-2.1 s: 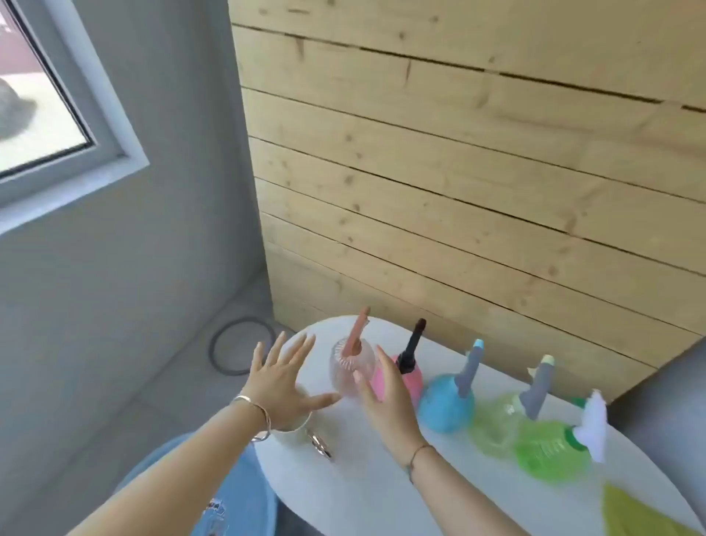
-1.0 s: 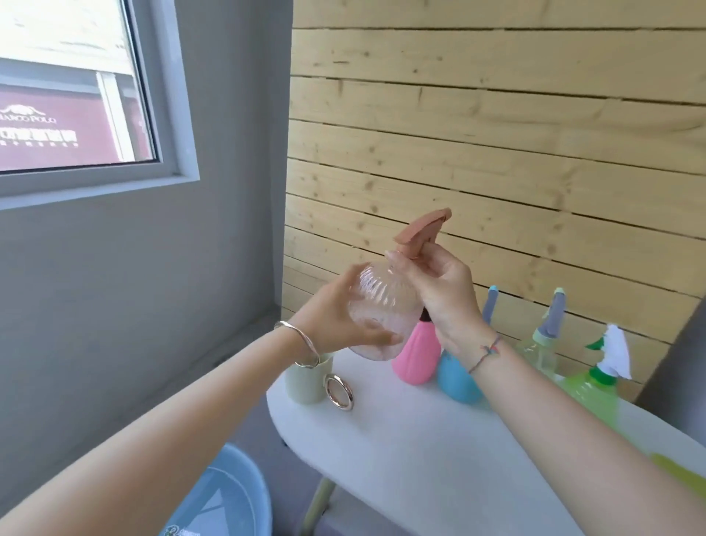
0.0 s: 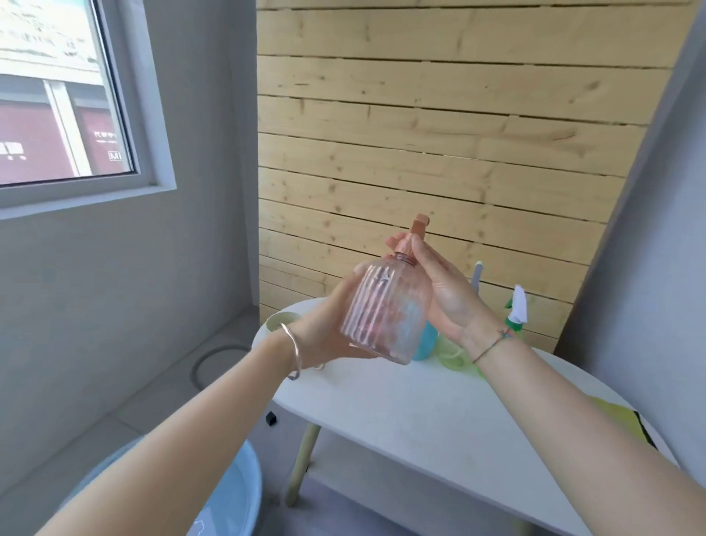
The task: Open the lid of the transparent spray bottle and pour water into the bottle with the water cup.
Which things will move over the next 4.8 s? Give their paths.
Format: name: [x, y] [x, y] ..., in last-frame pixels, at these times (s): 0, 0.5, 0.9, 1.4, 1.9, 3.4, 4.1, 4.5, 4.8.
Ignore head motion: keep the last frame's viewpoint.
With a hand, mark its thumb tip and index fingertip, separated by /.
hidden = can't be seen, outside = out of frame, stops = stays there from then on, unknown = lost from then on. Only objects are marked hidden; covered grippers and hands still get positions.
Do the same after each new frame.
transparent ribbed spray bottle: [387, 309] [389, 313] [379, 320] [359, 356] [342, 353] [172, 400] [80, 477] [99, 491] [109, 503]
dusty pink spray head with tube: [414, 235] [425, 236] [409, 235] [448, 181] [404, 295] [377, 375] hidden hidden hidden
pale green cup with ring handle: [282, 324] [282, 324] [282, 324] [282, 324] [282, 324] [285, 344] [165, 459] [187, 486] [182, 486]
left hand: [367, 266]/[393, 289] [388, 268]/[396, 276] [371, 272]/[396, 302] [378, 336]/[374, 330] [356, 340]/[353, 332] [184, 390]/[181, 369] [104, 460]/[73, 453] [121, 480]/[96, 473] [130, 495]/[104, 485]
right hand: [410, 239]/[390, 241] [408, 244]/[398, 241] [398, 241]/[381, 246] [428, 187]/[422, 192] [395, 315]/[397, 313] [308, 351]/[302, 360] [191, 431]/[186, 446] [189, 465]/[205, 471] [189, 470]/[205, 472]

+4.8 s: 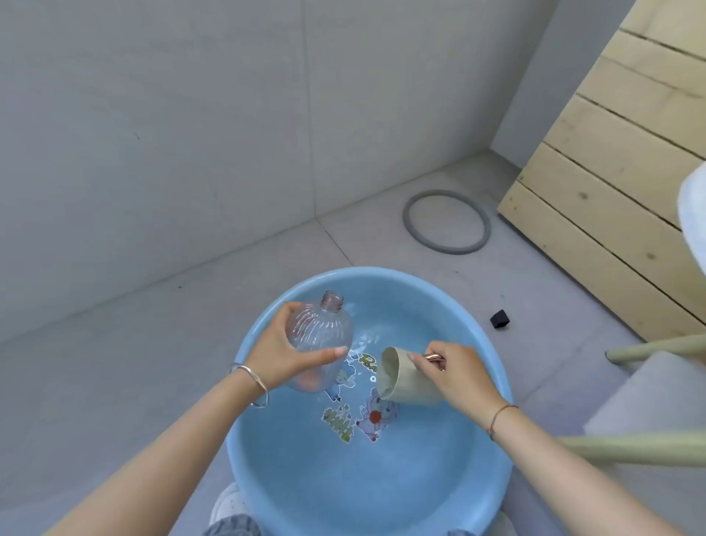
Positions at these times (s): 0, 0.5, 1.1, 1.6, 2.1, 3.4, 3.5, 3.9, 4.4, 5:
transparent ribbed spray bottle: [319, 344] [319, 343] [334, 366] [342, 370] [344, 372] stops
pale green cup with ring handle: [408, 377] [387, 367] [398, 331] [379, 323] [373, 323] [360, 315] [359, 315] [358, 314] [358, 315] [349, 310]
left hand: [346, 353]/[315, 314] [345, 366]/[315, 318] [356, 397]/[334, 335] [362, 404]/[340, 338] [363, 405]/[342, 340] [365, 407]/[341, 341] stops
right hand: [411, 351]/[437, 372] [419, 358]/[444, 380] [460, 333]/[487, 358] [448, 322]/[471, 347] [441, 323]/[472, 347] [431, 321]/[462, 335] [434, 322]/[464, 335] [431, 321]/[465, 337] [423, 325]/[452, 339] [413, 326]/[440, 343]

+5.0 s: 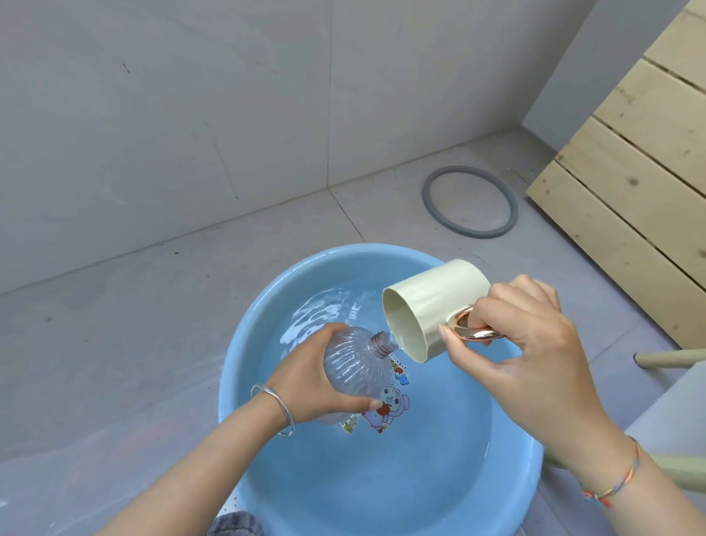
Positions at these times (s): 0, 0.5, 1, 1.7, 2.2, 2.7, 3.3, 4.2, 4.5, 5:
transparent ribbed spray bottle: [357, 366] [355, 364] [342, 359] [339, 359] [342, 357] [348, 359] [353, 359] [353, 363] stops
pale green cup with ring handle: [436, 309] [430, 305] [445, 352] [437, 379] [433, 359] [442, 328] [445, 326] [452, 320] [451, 318] [450, 314]
left hand: [381, 406]/[356, 328] [379, 404]/[353, 328] [370, 393]/[339, 315] [369, 392]/[337, 325] [371, 391]/[343, 322] [375, 397]/[349, 320] [379, 399]/[352, 321] [379, 402]/[352, 323] stops
right hand: [449, 318]/[480, 341] [437, 321]/[464, 344] [450, 333]/[484, 359] [439, 362]/[475, 384] [463, 345]/[493, 376] [495, 317]/[517, 351] [477, 318]/[516, 350] [480, 316]/[517, 345] [476, 315]/[512, 343] [465, 314]/[502, 341]

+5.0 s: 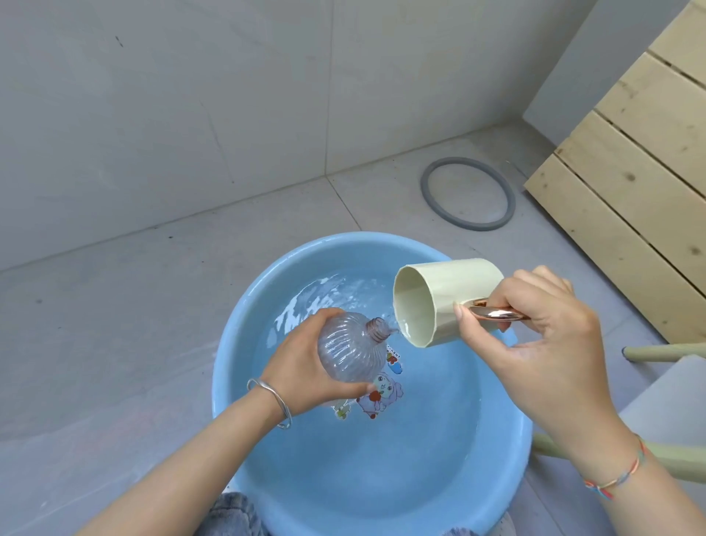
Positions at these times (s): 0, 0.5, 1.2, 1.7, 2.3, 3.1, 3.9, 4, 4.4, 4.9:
transparent ribbed spray bottle: [352, 351] [355, 351] [354, 350] [339, 343] [336, 347] [343, 349] stops
pale green cup with ring handle: [447, 302] [439, 296] [435, 298] [442, 354] [429, 366] [437, 317] [434, 318] [436, 316] [442, 313] [447, 305]
left hand: [378, 389]/[350, 313] [380, 390]/[354, 315] [380, 389]/[353, 313] [368, 378]/[337, 308] [367, 381]/[338, 312] [372, 387]/[344, 315] stops
right hand: [461, 302]/[497, 328] [446, 306]/[476, 330] [459, 300]/[488, 331] [451, 341]/[479, 359] [434, 352]/[461, 366] [492, 306]/[521, 339] [471, 310]/[503, 336] [471, 311]/[503, 335] [471, 311]/[509, 336] [474, 303]/[509, 329]

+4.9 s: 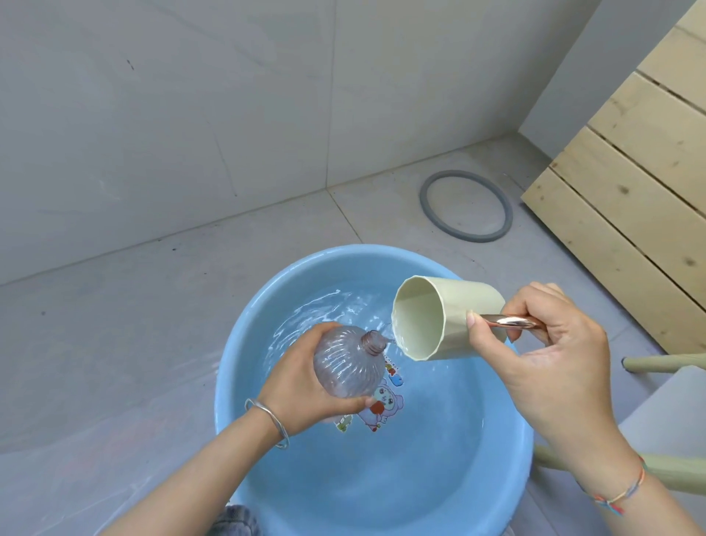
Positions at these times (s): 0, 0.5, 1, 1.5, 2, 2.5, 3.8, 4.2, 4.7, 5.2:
pale green cup with ring handle: [447, 318] [444, 314] [440, 312] [427, 307] [436, 313] [438, 367] [427, 320] [423, 320] [421, 313] [410, 306]
right hand: [473, 316]/[508, 342] [465, 316]/[502, 340] [452, 319]/[488, 344] [435, 323]/[460, 349] [468, 307]/[500, 338] [444, 363]/[470, 374] [457, 321]/[485, 349] [443, 325]/[473, 350] [438, 321]/[465, 351] [429, 326]/[453, 355]

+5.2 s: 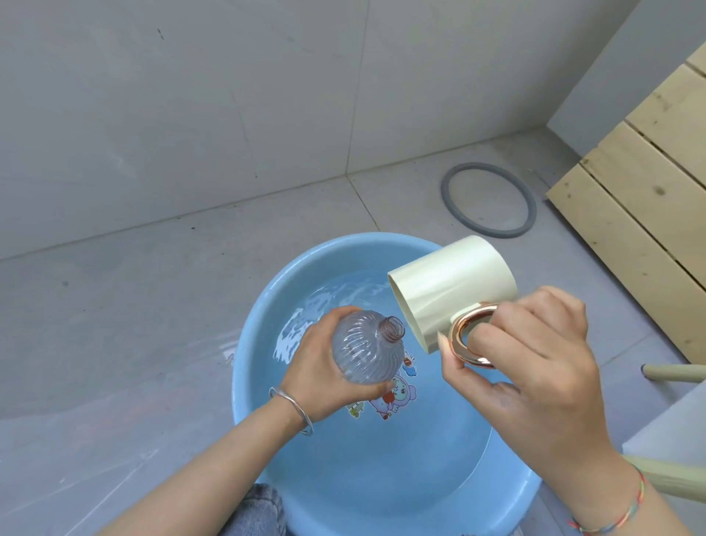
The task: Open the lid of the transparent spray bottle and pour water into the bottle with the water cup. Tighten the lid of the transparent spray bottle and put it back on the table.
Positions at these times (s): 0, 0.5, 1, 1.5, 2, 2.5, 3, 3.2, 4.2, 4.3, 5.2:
transparent ribbed spray bottle: [367, 347] [368, 336] [503, 247] hidden hidden hidden hidden hidden hidden hidden hidden
pale green cup with ring handle: [452, 292] [480, 293] hidden hidden hidden hidden hidden hidden hidden hidden hidden
left hand: [396, 385]/[366, 314] [402, 375]/[366, 301] [586, 332]/[507, 173] unknown
right hand: [458, 317]/[482, 348] [545, 301]/[556, 342] outside unknown

